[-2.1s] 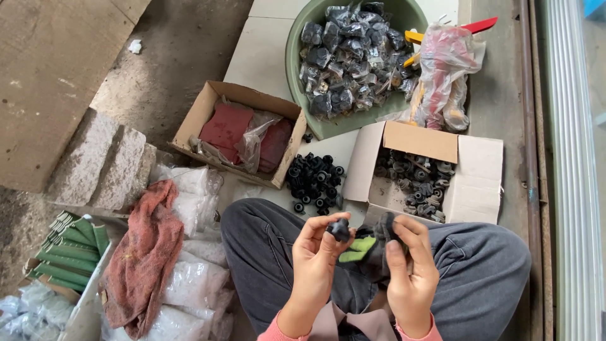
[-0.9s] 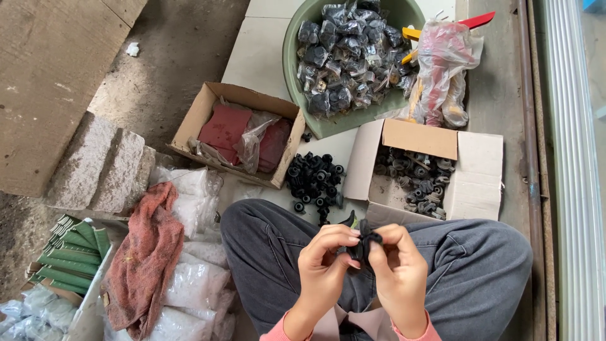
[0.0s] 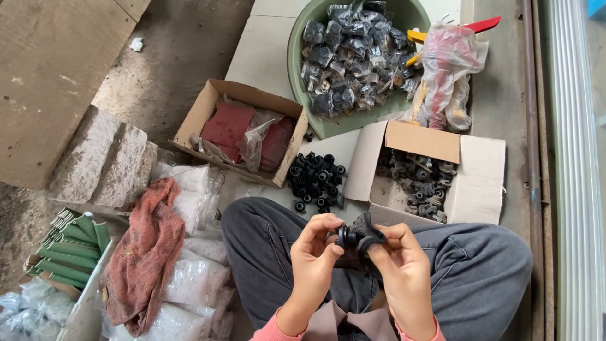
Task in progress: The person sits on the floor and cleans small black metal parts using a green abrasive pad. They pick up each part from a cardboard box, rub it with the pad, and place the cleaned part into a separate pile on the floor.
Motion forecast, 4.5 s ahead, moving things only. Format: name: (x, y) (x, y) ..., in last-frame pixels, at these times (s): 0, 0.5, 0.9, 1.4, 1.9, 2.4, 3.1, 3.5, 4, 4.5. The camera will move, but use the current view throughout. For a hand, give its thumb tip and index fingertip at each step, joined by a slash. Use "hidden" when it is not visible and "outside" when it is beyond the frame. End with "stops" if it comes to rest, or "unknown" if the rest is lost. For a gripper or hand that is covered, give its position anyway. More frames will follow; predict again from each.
dark gray and green cleaning cloth: (366, 238) (361, 243) (349, 240) (371, 234) (359, 246) (362, 251) (367, 251) (363, 257) (384, 243) (376, 223)
small black round part: (345, 236) (350, 251) (345, 244) (340, 237) (341, 243) (349, 240) (350, 237) (351, 237) (364, 252) (348, 228)
left hand: (339, 243)/(338, 226) (350, 245)/(350, 243) (354, 273)/(359, 268) (332, 246)/(331, 227) (341, 245)/(334, 238) (340, 245)/(346, 230) (346, 243)/(340, 234) (343, 240)/(346, 226) (353, 249)/(362, 237) (339, 222)/(349, 219)
right hand: (371, 243)/(376, 240) (365, 252)/(376, 255) (354, 244)/(363, 242) (380, 242)/(387, 231) (365, 268)/(378, 265) (365, 266)/(370, 280) (374, 267)/(387, 260) (366, 271)/(368, 281) (392, 254)/(402, 247) (396, 223)/(405, 207)

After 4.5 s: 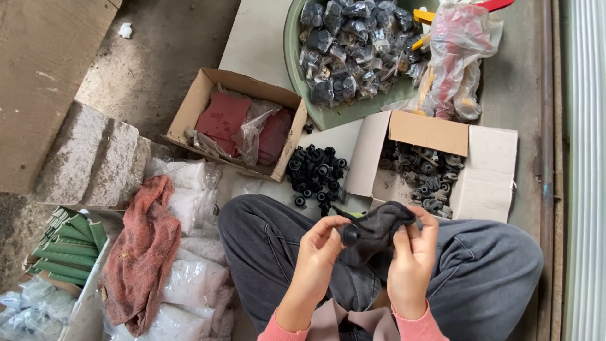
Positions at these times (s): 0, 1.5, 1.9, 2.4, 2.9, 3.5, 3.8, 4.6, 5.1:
dark gray and green cleaning cloth: (379, 227) (354, 205) (357, 202) (373, 225) (374, 233) (380, 242) (375, 249) (369, 241) (362, 243)
small black round part: hidden hidden (407, 169) (372, 193) (361, 220) (369, 238) (368, 238) (356, 243) hidden
left hand: (339, 228)/(350, 224) (415, 176)/(396, 171) (407, 173)/(398, 166) (375, 200)/(368, 191) (363, 230)/(358, 224) (355, 235)/(359, 233) (350, 231)/(363, 232) (357, 246)/(368, 234) (352, 248)/(354, 231)
right hand: (400, 228)/(410, 211) (388, 199)/(384, 192) (390, 191)/(387, 186) (388, 213)/(375, 203) (386, 226)/(373, 229) (382, 236)/(375, 231) (383, 235)/(378, 231) (369, 247)/(368, 228) (366, 245)/(361, 239)

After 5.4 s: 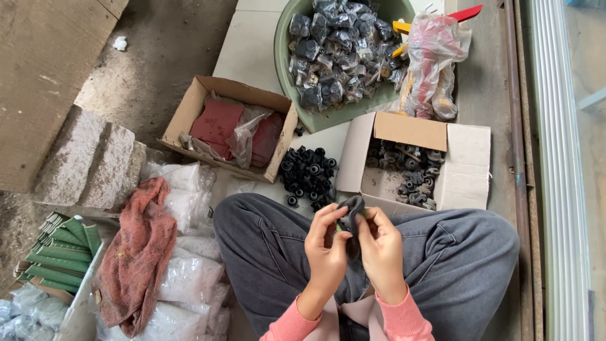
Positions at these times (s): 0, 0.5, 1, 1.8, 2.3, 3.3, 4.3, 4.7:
dark gray and green cleaning cloth: (351, 218) (358, 223) (355, 226) (369, 233) (367, 229) (363, 227) (349, 228) (349, 226)
small black round part: hidden hidden (340, 220) (350, 225) (357, 227) (357, 224) (344, 220) (346, 221)
left hand: (344, 228)/(346, 211) (352, 236)/(353, 220) (334, 224)/(338, 213) (359, 237)/(360, 231) (349, 228)/(354, 218) (355, 230)/(351, 204) (342, 226)/(334, 209) (343, 229)/(334, 208)
right hand: (359, 216)/(353, 218) (368, 215)/(368, 230) (356, 228)/(355, 215) (378, 238)/(380, 236) (374, 233)/(371, 223) (376, 216)/(370, 212) (358, 232)/(358, 219) (362, 232)/(363, 222)

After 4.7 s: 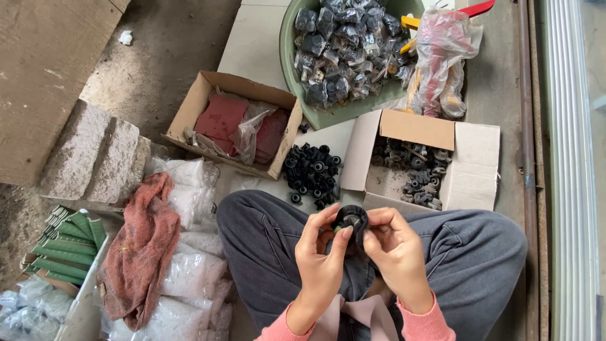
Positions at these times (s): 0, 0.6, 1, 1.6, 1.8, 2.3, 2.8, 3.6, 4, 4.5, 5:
dark gray and green cleaning cloth: (352, 225) (352, 227) (352, 223) (360, 228) (361, 225) (362, 230) (357, 236) (357, 239) (354, 239) stops
left hand: (347, 229)/(337, 207) (345, 229)/(332, 209) (346, 227)/(333, 207) (346, 237)/(350, 235) (351, 230)/(349, 221) (352, 230)/(357, 212) (352, 236)/(353, 223) (346, 233)/(355, 219) (349, 237)/(352, 221) (339, 220)/(337, 237) (340, 216)/(336, 235)
right hand: (365, 233)/(367, 222) (369, 224)/(366, 222) (362, 228)/(369, 215) (377, 221)/(381, 209) (375, 222)/(380, 208) (375, 227)/(379, 211) (369, 234)/(370, 219) (369, 235)/(373, 227) (365, 237)/(365, 228) (374, 227)/(371, 226) (362, 238)/(363, 226)

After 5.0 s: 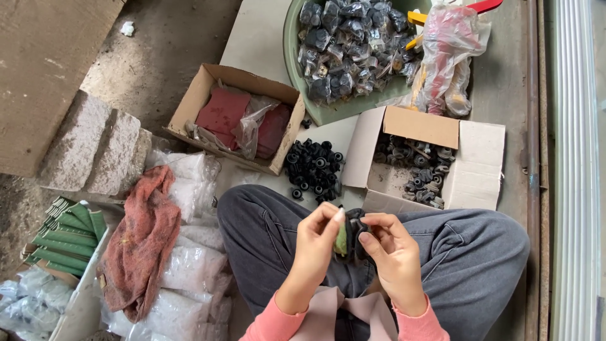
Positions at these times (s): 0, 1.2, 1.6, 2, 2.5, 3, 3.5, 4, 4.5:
dark gray and green cleaning cloth: (351, 237) (363, 226) (363, 223) (376, 223) (355, 226) (359, 221) (356, 222) (379, 227) (360, 235)
small black round part: hidden (352, 230) (355, 229) (341, 221) (349, 242) (350, 233) (351, 231) (351, 229) (347, 224)
left hand: (342, 212)/(337, 231) (348, 231)/(351, 221) (356, 233)/(355, 221) (336, 226)/(343, 213) (351, 233)/(349, 226) (352, 232)/(351, 227) (358, 237)/(360, 234) (347, 232)/(350, 222) (349, 231)/(346, 219)
right hand: (364, 234)/(365, 223) (379, 224)/(382, 218) (377, 228)/(377, 221) (417, 217)/(417, 213) (368, 234)/(368, 220) (372, 236)/(373, 225) (368, 236)/(366, 225) (402, 234)/(411, 221) (375, 233)/(371, 227)

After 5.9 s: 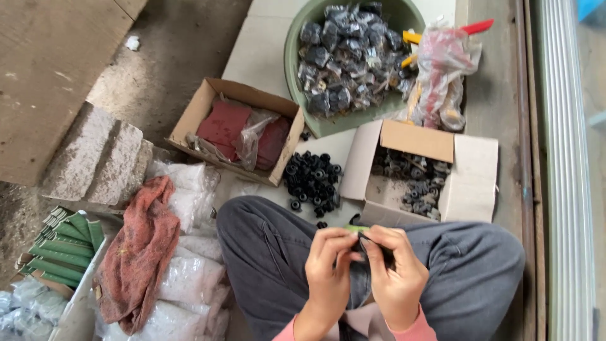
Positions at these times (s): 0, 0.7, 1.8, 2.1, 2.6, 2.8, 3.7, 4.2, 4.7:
dark gray and green cleaning cloth: (364, 242) (368, 246) (380, 244) (364, 243) (363, 247) (355, 241) (367, 245) (375, 247) (382, 245)
small black round part: (356, 245) (349, 239) (340, 232) (347, 242) (340, 241) (340, 244) (344, 237) (349, 236) (355, 242)
left hand: (352, 244)/(357, 237) (342, 243)/(346, 235) (333, 236)/(338, 217) (342, 244)/(351, 231) (333, 244)/(343, 234) (333, 245)/(342, 236) (338, 239)/(346, 226) (352, 246)/(338, 227) (362, 250)/(349, 238)
right hand: (372, 241)/(370, 238) (386, 252)/(380, 251) (407, 239)/(411, 222) (376, 258)/(375, 242) (378, 254)/(384, 241) (366, 254)/(364, 241) (387, 251)/(394, 241) (397, 266)/(401, 257) (383, 241)/(371, 231)

